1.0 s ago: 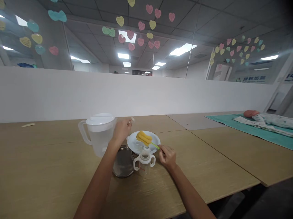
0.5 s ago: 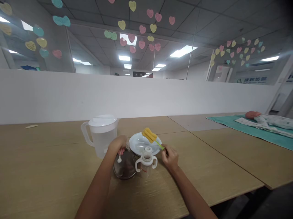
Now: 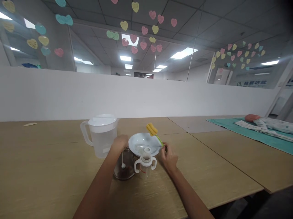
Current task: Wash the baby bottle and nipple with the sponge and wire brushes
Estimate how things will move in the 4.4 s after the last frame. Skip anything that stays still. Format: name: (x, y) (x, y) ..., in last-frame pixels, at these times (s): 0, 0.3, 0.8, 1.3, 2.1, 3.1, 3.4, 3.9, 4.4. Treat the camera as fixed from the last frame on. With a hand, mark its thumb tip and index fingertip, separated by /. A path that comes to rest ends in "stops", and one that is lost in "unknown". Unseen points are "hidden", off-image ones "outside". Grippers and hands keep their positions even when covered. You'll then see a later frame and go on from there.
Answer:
yellow sponge brush with green handle: (156, 134) (156, 133) (153, 136) (155, 135) (152, 138) (156, 142) (160, 141) (163, 138) (160, 137)
clear bottle cap: (138, 147) (139, 142) (141, 134) (142, 144) (140, 131) (147, 132) (154, 134) (139, 123) (125, 152)
left hand: (131, 143)/(129, 144) (145, 146)/(146, 145) (140, 135)/(143, 133) (144, 147)/(143, 145) (137, 134)/(142, 127) (153, 133)/(151, 133) (157, 140)/(161, 133) (142, 124)/(140, 117) (127, 155)/(130, 148)
right hand: (164, 148)/(163, 144) (164, 146)/(162, 142) (163, 147)/(161, 144) (165, 146)/(163, 144) (165, 148)/(162, 147) (164, 151)/(163, 151) (164, 149)/(163, 153) stops

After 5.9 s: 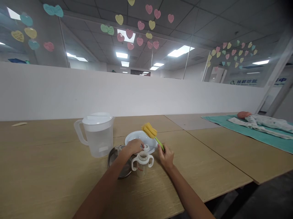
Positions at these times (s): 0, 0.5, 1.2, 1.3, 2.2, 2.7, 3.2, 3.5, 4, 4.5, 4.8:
clear silicone nipple: hidden hidden hidden hidden hidden hidden (139, 142) (137, 130) (139, 128) (137, 128) (134, 125)
left hand: (142, 151)/(144, 149) (141, 151)/(142, 149) (141, 151)/(144, 147) (141, 151)/(144, 148) (142, 152)/(147, 149) (140, 151)/(144, 151) (138, 151)/(143, 142) (140, 133)/(138, 127) (142, 128)/(142, 119) (139, 128)/(142, 119) (134, 124)/(140, 117)

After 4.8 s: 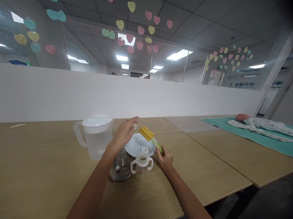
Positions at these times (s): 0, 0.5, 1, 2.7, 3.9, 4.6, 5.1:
clear silicone nipple: (134, 127) (128, 135) (123, 163) hidden (123, 166) stops
white bottle collar ring: (145, 151) (145, 151) (145, 151) (144, 151) (142, 134) (128, 135) (120, 156)
left hand: (134, 126)/(140, 119) (129, 141)/(129, 140) (124, 163)/(125, 160) (146, 153)/(143, 156) (145, 139)/(144, 126) (128, 139)/(128, 131) (125, 157)/(124, 154)

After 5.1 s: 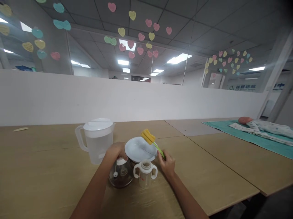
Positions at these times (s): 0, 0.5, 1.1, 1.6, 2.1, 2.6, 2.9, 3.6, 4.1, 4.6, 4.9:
yellow sponge brush with green handle: (153, 142) (154, 142) (152, 143) (152, 142) (153, 141) (154, 140) (154, 141) (161, 137) (155, 140) (149, 145) (150, 145)
baby bottle with white handles: (146, 173) (146, 173) (146, 173) (146, 173) (146, 173) (145, 174) (147, 174) (150, 135) (136, 134) (130, 133) (131, 135)
white bottle collar ring: (121, 161) (121, 163) (122, 170) stops
left hand: (126, 162)/(125, 158) (125, 166)/(123, 160) (126, 172)/(125, 164) (127, 173)/(123, 167) (147, 156)/(140, 160) (147, 185)/(145, 166) (148, 187)/(147, 167) (152, 136)/(150, 128) (141, 139)/(140, 128) (134, 136)/(135, 129) (134, 136)/(138, 133)

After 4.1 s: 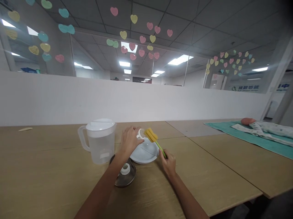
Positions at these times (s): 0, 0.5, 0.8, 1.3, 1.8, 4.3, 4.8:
yellow sponge brush with green handle: (156, 141) (150, 146) (151, 145) (151, 149) (149, 147) (157, 142) (157, 142)
baby bottle with white handles: (137, 134) (131, 133) (132, 135) (135, 142) (134, 139) (151, 179) (150, 176)
left hand: (142, 140)/(141, 129) (135, 136)/(136, 129) (135, 136)/(139, 133) (143, 143)/(146, 143) (139, 141)/(143, 140) (151, 184)/(159, 170) (144, 150)/(142, 154)
right hand: (161, 151)/(161, 156) (159, 154)/(160, 153) (159, 154)/(160, 153) (157, 156)/(157, 154) (157, 155)/(158, 153) (156, 154)/(154, 148) (153, 157)/(147, 157)

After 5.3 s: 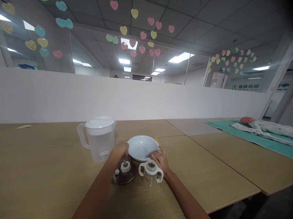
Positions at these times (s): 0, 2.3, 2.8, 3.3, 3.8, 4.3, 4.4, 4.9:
bottle straw with white weighted ball: (117, 170) (117, 170) (117, 170) (116, 164) (115, 156) (132, 127) (132, 124) (130, 125)
thin wire brush: (147, 150) (150, 148) (150, 148) (150, 147) (149, 148) (150, 144) (148, 146) (140, 147)
right hand: (152, 155)/(148, 159) (157, 151)/(155, 153) (157, 151)/(155, 152) (157, 151)/(155, 152) (157, 152)/(155, 153) (158, 148)/(156, 149) (157, 144)/(155, 145) (144, 138)/(142, 141)

